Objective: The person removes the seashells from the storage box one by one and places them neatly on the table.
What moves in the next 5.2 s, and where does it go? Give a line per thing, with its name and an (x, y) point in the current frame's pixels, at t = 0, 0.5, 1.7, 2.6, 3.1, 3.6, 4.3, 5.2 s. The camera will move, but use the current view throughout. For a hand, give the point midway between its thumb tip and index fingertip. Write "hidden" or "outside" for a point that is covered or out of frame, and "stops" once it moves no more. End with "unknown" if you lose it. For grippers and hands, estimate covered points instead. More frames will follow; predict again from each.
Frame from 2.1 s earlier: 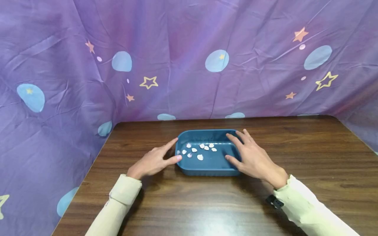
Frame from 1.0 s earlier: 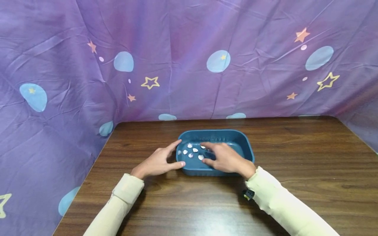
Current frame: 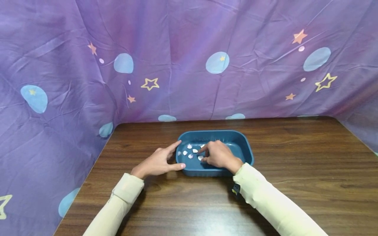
large white seashell: (200, 158) (201, 158) (202, 156) (202, 163) (200, 168) (198, 176) (196, 183) (195, 189)
right hand: (204, 156) (205, 158) (206, 156) (205, 164) (204, 169) (202, 176) (200, 184) (200, 189)

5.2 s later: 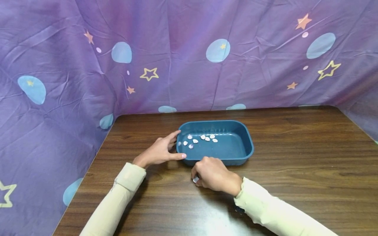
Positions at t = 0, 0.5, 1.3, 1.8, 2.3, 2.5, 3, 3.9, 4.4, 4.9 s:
right hand: (201, 179) (201, 180) (197, 179) (195, 161) (204, 149) (208, 147) (218, 143) stops

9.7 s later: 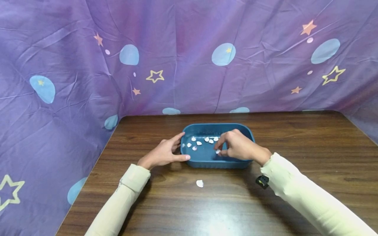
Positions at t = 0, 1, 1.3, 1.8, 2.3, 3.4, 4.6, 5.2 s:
small white-gray seashell: (218, 151) (215, 160) (213, 166) (211, 175) (211, 181) stops
right hand: (221, 151) (218, 160) (216, 166) (215, 175) (216, 181) (218, 183) (214, 171) (218, 150)

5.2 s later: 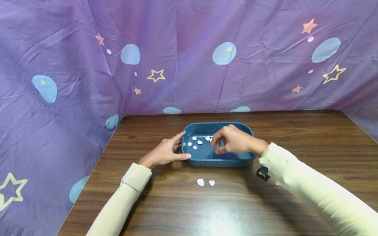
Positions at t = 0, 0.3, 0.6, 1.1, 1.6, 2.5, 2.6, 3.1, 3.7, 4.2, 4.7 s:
right hand: (218, 150) (220, 139) (222, 137) (221, 134) (221, 137) (221, 137) (222, 137) (224, 137) (224, 141) stops

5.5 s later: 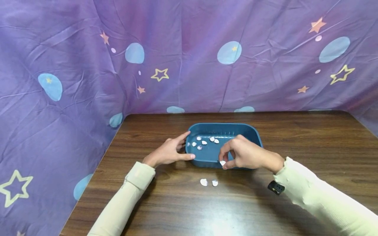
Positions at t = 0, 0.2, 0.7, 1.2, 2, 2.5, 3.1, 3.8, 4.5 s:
small white seashell: (223, 163) (223, 169) (224, 182) stops
right hand: (226, 164) (227, 170) (228, 183) (227, 185) (226, 183) (226, 175) (224, 146) (223, 144) (221, 142)

